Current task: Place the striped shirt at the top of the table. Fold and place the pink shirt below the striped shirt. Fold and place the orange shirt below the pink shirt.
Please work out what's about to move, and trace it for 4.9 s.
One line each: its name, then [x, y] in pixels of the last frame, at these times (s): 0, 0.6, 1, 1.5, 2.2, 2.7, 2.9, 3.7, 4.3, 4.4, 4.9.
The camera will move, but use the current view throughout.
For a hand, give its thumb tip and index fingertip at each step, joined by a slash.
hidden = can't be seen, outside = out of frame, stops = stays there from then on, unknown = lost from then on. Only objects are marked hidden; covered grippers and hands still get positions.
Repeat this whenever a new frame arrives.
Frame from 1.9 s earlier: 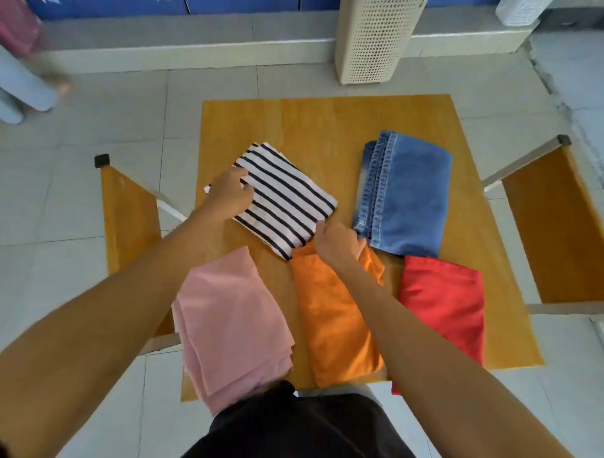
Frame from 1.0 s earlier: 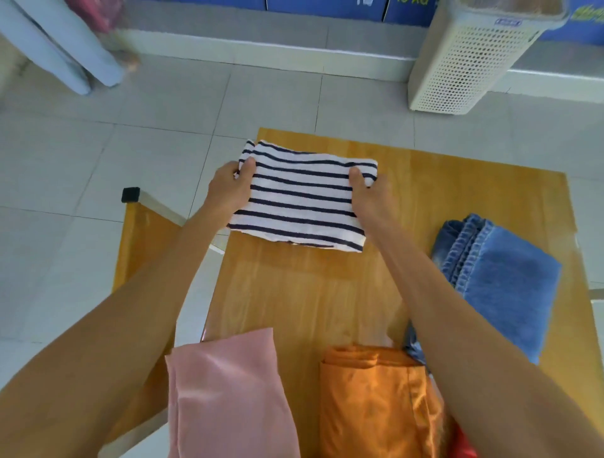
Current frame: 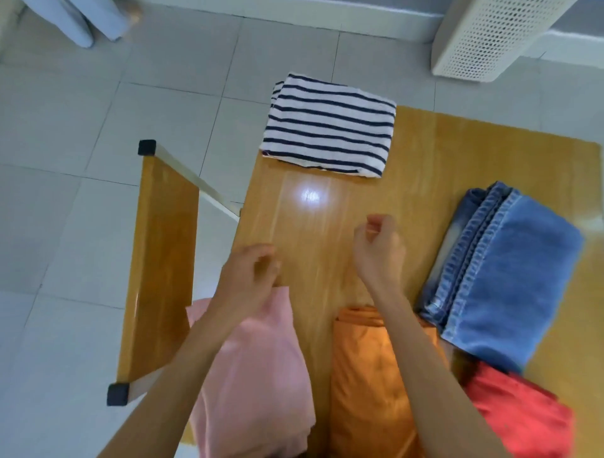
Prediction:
pink shirt: [255, 378] [241, 356] [260, 336] [253, 346] [313, 210] stops
orange shirt: [373, 387] [373, 387] [373, 387] [373, 387] [373, 387] [373, 387] [373, 387] [315, 377] [299, 300] stops
left hand: [276, 260]/[273, 247] [236, 286]/[230, 294] [210, 298]/[204, 295] [206, 310]/[204, 305] [263, 186]/[247, 174] [281, 242]/[286, 229] [373, 312]/[376, 303] [285, 365]/[264, 340] [250, 271]/[241, 274] [250, 276]/[237, 277] [365, 373]/[355, 323]
right hand: [363, 227]/[370, 218] [270, 380]/[302, 367] [305, 347]/[318, 385] [301, 348]/[320, 354] [373, 208]/[385, 210] [384, 266]/[392, 257] [406, 354]/[409, 348] [361, 394]/[407, 406] [350, 294]/[352, 302] [354, 294]/[355, 303] [414, 398]/[411, 392]

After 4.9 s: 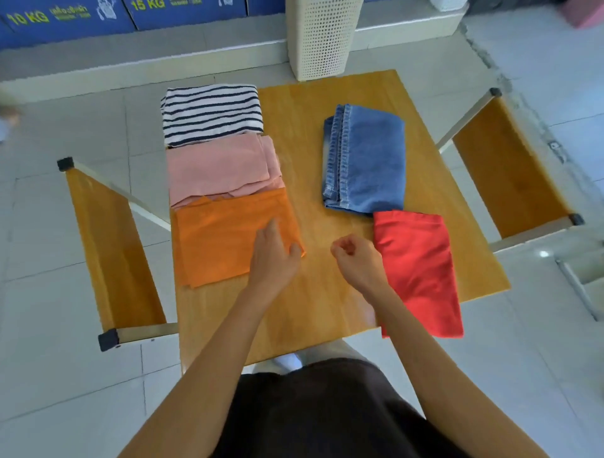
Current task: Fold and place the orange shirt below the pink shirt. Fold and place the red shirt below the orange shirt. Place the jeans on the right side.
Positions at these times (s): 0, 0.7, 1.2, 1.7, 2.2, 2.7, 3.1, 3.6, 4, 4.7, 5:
red shirt: [419, 270] [401, 276] [387, 302] [283, 303] [255, 309] [256, 309] [261, 338] stops
folded blue jeans: [364, 160] [364, 160] [364, 160] [364, 160] [364, 160] [364, 160] [364, 160] [364, 160] [349, 151] [325, 110] [308, 103]
left hand: [293, 244]/[276, 220] [420, 241]/[411, 216] [378, 281]/[338, 275] [250, 305]/[228, 308] [186, 312]/[186, 321] [185, 304]/[175, 306] [236, 241]/[225, 225] [357, 201]/[342, 220] [325, 167]/[308, 165] [278, 92]/[266, 92] [266, 92]/[256, 96]
right hand: [335, 247]/[334, 248] [408, 295]/[441, 271] [431, 308]/[432, 312] [331, 280]/[330, 279] [291, 284]/[299, 292] [290, 283]/[301, 292] [320, 246]/[323, 247] [391, 190]/[396, 184] [376, 170]/[379, 177] [355, 83]/[358, 104] [335, 77]/[342, 98]

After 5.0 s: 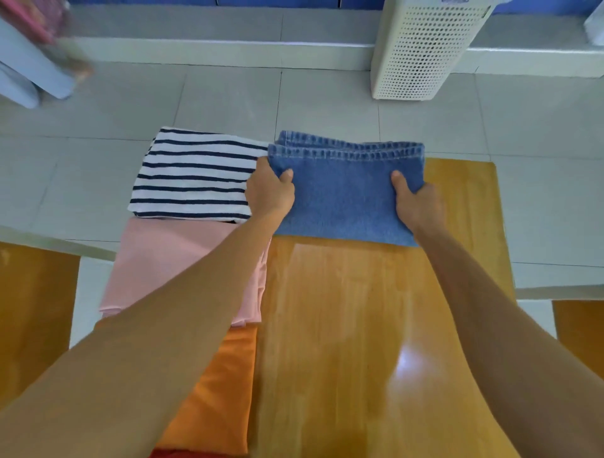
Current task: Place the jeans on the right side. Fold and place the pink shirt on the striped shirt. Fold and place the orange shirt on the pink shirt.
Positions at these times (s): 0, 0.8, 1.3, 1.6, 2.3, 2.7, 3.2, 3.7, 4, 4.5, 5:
pink shirt: [175, 264] [175, 264] [184, 271] [186, 269] [168, 258] [186, 150] [203, 168] [194, 171] [182, 174] [190, 214] [190, 214]
orange shirt: [215, 392] [215, 392] [215, 392] [215, 392] [215, 392] [215, 392] [215, 392] [215, 392] [215, 392] [188, 369] [168, 376]
left hand: [287, 168]/[274, 167] [222, 249]/[209, 216] [120, 276]/[110, 249] [117, 268]/[119, 272] [105, 243]/[116, 239] [112, 129]/[128, 145] [143, 170]/[142, 169] [139, 202]/[139, 187] [127, 221]/[122, 203] [100, 356]/[100, 352] [104, 346]/[100, 352]
right hand: [395, 171]/[399, 195] [403, 255]/[418, 256] [226, 263]/[267, 270] [218, 263]/[263, 272] [204, 246]/[227, 249] [249, 134]/[264, 144] [259, 166]/[271, 167] [236, 215]/[234, 201] [239, 239]/[240, 214] [223, 365]/[262, 369] [218, 357]/[223, 382]

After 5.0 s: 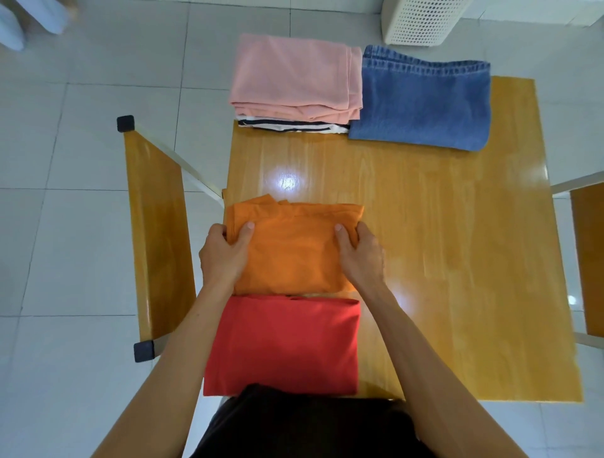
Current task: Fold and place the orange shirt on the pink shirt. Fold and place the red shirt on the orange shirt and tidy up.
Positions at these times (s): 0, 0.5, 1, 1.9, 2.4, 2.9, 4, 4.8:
orange shirt: [293, 247] [298, 120] [295, 69] [289, 95] stops
red shirt: [285, 345] [285, 345] [285, 345] [285, 345] [291, 319] [298, 292] [293, 78] [287, 82]
left hand: [249, 220]/[236, 231] [221, 81]/[222, 102] [232, 35]/[231, 54] [221, 272]/[223, 265] [234, 311]/[222, 332] [239, 275]/[234, 284] [232, 16]/[229, 44] [278, 47]/[276, 27]
right hand: [341, 225]/[347, 242] [362, 85]/[362, 116] [350, 45]/[353, 63] [343, 241]/[342, 244] [336, 315]/[354, 321] [354, 287]/[356, 304] [354, 32]/[355, 47] [295, 48]/[295, 31]

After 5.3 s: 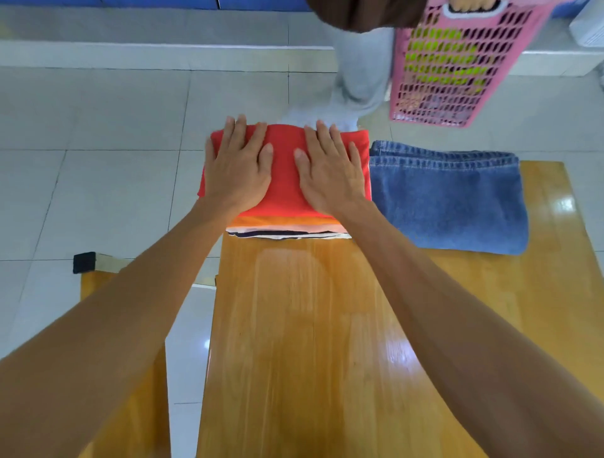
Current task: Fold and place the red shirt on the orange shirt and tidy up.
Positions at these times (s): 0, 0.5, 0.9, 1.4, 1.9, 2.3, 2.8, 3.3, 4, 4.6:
left hand: [266, 144]/[260, 122] [272, 152]/[261, 122] [272, 160]/[261, 129] [272, 158]/[260, 127] [215, 163]/[223, 186] [211, 187]/[221, 197] [205, 169]/[202, 146] [312, 139]/[303, 115] [367, 118]/[358, 122] [260, 157]/[251, 131]
right hand: [299, 148]/[310, 125] [324, 145]/[340, 120] [312, 158]/[328, 132] [309, 153]/[323, 136] [222, 134]/[242, 135] [211, 124]/[225, 132] [264, 88]/[270, 100] [356, 194]/[372, 213] [370, 210]/[373, 217] [331, 144]/[343, 127]

